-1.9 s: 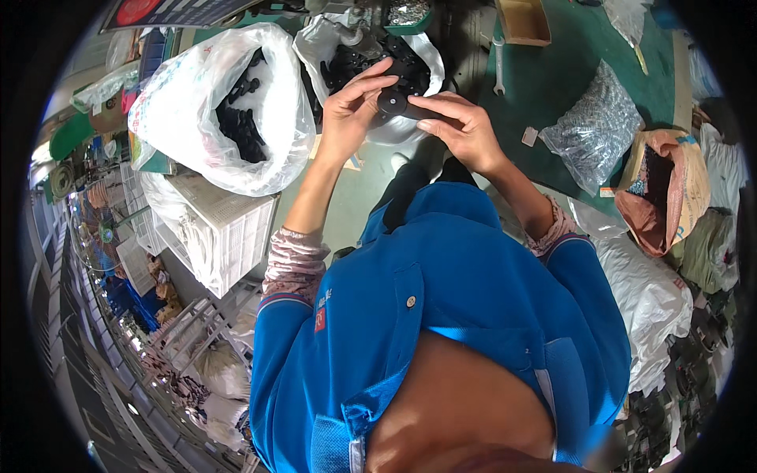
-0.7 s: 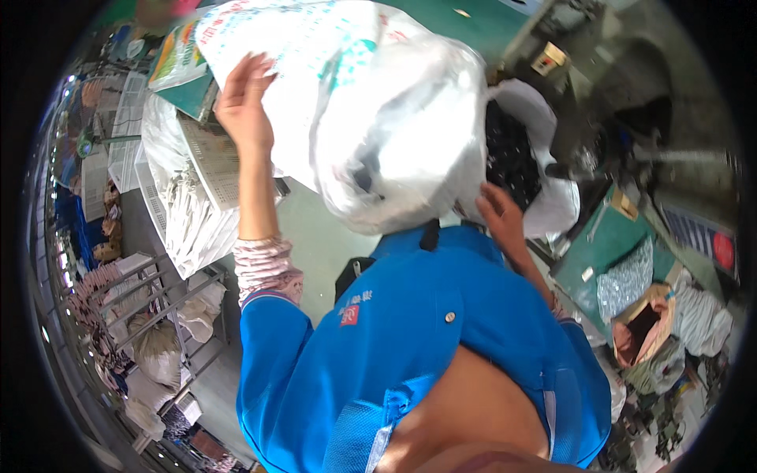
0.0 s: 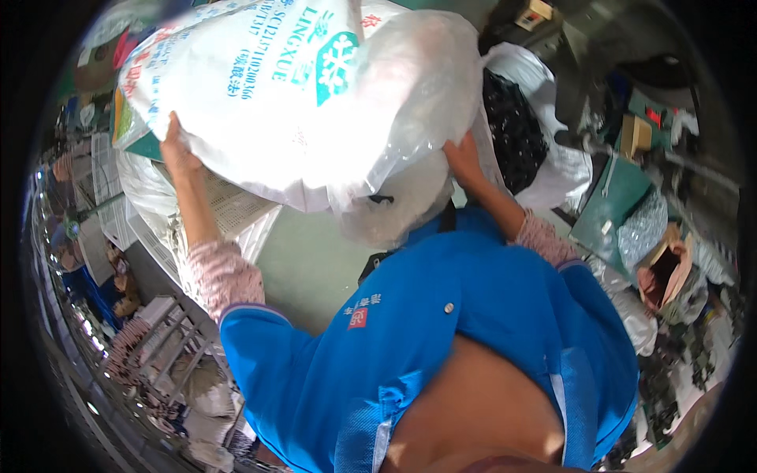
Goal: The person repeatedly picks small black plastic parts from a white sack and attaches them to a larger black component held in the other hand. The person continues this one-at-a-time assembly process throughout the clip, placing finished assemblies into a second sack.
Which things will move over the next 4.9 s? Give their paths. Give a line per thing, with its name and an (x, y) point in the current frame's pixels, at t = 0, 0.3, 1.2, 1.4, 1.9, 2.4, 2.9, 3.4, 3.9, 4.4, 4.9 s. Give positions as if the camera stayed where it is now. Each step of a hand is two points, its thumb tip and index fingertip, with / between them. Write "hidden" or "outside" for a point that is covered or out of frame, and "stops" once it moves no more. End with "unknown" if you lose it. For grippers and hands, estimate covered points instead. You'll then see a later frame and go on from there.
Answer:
handful of black plastic parts: hidden hidden hidden hidden hidden hidden (349, 72) (295, 84) (501, 163) (548, 151) (535, 157)
black round-ended plastic part: hidden hidden hidden hidden hidden hidden (467, 117) (529, 176) (572, 191) (574, 177) (615, 160)
left hand: (178, 112)/(183, 104) (113, 128)/(119, 104) (382, 119)/(385, 117) (301, 73)/(298, 70) (384, 131)/(417, 70) (384, 139)/(401, 94) (357, 94)/(337, 67) (322, 80)/(296, 70) (506, 152)/(493, 129) (567, 166)/(563, 150) (548, 165)/(547, 144)
right hand: (442, 142)/(450, 121) (435, 141)/(433, 131) (445, 124)/(462, 96) (440, 120)/(457, 94) (442, 133)/(459, 112) (446, 123)/(442, 113) (469, 127)/(466, 114) (528, 169)/(520, 165) (576, 190)/(567, 177) (573, 183)/(571, 161) (631, 153)/(624, 143)

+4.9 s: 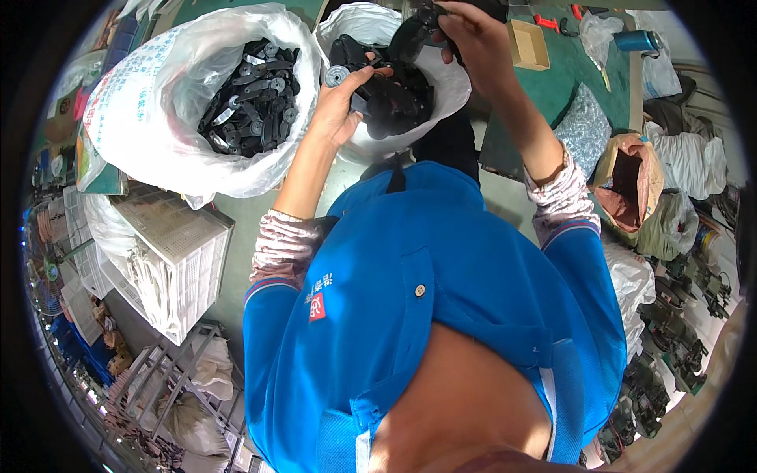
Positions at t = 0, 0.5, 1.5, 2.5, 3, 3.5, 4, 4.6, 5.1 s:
handful of black plastic parts: (357, 71) (361, 79) (354, 72) (368, 92) (356, 89) (368, 97) (374, 106) (397, 41) (370, 55)
black round-ended plastic part: (428, 24) (386, 17) hidden hidden hidden hidden hidden hidden hidden
black round-ended plastic part: hidden (396, 87) (416, 21) (389, 28) hidden hidden hidden hidden hidden
black round-ended plastic part: hidden hidden hidden (399, 84) (412, 69) (400, 17) (389, 16) hidden hidden
black round-ended plastic part: hidden hidden hidden hidden hidden hidden (414, 85) (425, 17) (414, 5)
left hand: (369, 69)/(372, 57) (371, 68)/(379, 55) (367, 70)/(371, 62) (384, 89)/(381, 80) (378, 87)/(381, 78) (378, 93)/(382, 80) (391, 94)/(388, 81) (413, 19)/(417, 15) (381, 17)/(390, 25)
right hand: (448, 11)/(439, 10) (407, 70)/(401, 60) (439, 9)/(431, 3) (413, 102)/(396, 93) (427, 72)/(420, 52) (423, 21)/(416, 21) (439, 92)/(426, 87) (437, 27)/(427, 18) (441, 31)/(432, 28)

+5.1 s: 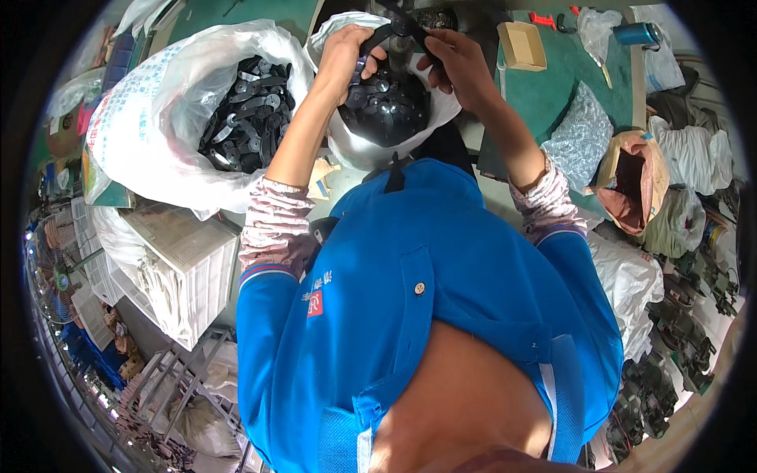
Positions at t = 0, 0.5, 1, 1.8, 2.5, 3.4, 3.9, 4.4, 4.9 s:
black round-ended plastic part: (381, 35) (398, 43) hidden hidden hidden hidden hidden hidden hidden
black round-ended plastic part: hidden (321, 98) (351, 140) (397, 137) (383, 109) (385, 29) (371, 26) hidden hidden
handful of black plastic parts: hidden hidden hidden (240, 88) (180, 118) (351, 99) (371, 122) (371, 143) (345, 108)
black round-ended plastic part: hidden hidden hidden hidden hidden hidden (402, 97) (398, 124) (413, 92)
left hand: (367, 29)/(377, 37) (364, 39)/(370, 53) (335, 91)/(349, 89) (243, 93)/(240, 74) (190, 102)/(188, 104) (358, 93)/(371, 88) (367, 85)/(384, 96) (371, 96)/(393, 112) (351, 100)/(353, 97)
right hand: (428, 40)/(420, 36) (428, 50)/(420, 57) (360, 142)/(358, 138) (396, 144)/(397, 135) (381, 116)/(373, 105) (415, 14)/(405, 17) (407, 112)/(381, 102) (402, 143)/(384, 135) (414, 85)/(406, 82)

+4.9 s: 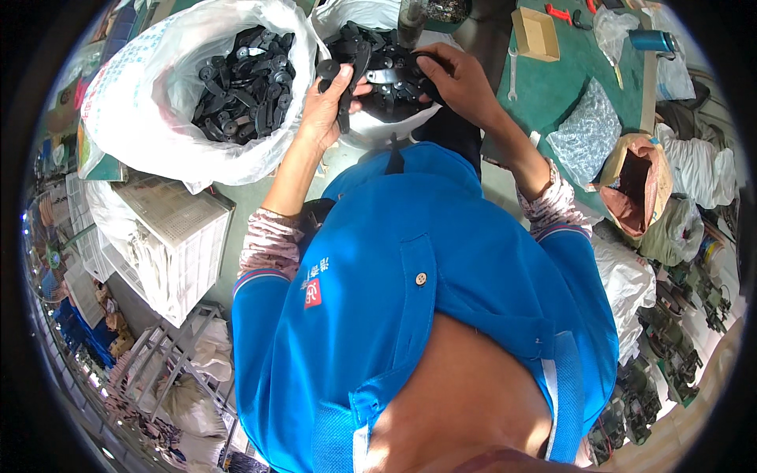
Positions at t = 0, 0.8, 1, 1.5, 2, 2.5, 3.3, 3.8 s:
handful of black plastic parts: (347, 80) (364, 96) (350, 73) (354, 78) (359, 82) (354, 60) (368, 41) (364, 27)
black round-ended plastic part: (420, 66) (416, 56) (432, 14) (387, 2) (387, 2) hidden hidden hidden
black round-ended plastic part: hidden hidden hidden hidden (413, 73) (410, 54) (417, 5) (411, 27)
left hand: (353, 72)/(356, 70) (375, 77)/(382, 74) (362, 70)/(360, 60) (367, 85)/(368, 69) (379, 83)/(376, 64) (392, 50)/(394, 48) (388, 8)/(392, 15) (382, 31)/(384, 37)
right hand: (421, 60)/(413, 58) (430, 56)/(414, 42) (439, 7)/(430, 2) (414, 46)/(409, 35) (438, 81)/(426, 71) (427, 76)/(428, 58) (428, 16)/(424, 29) (429, 31)/(422, 40)

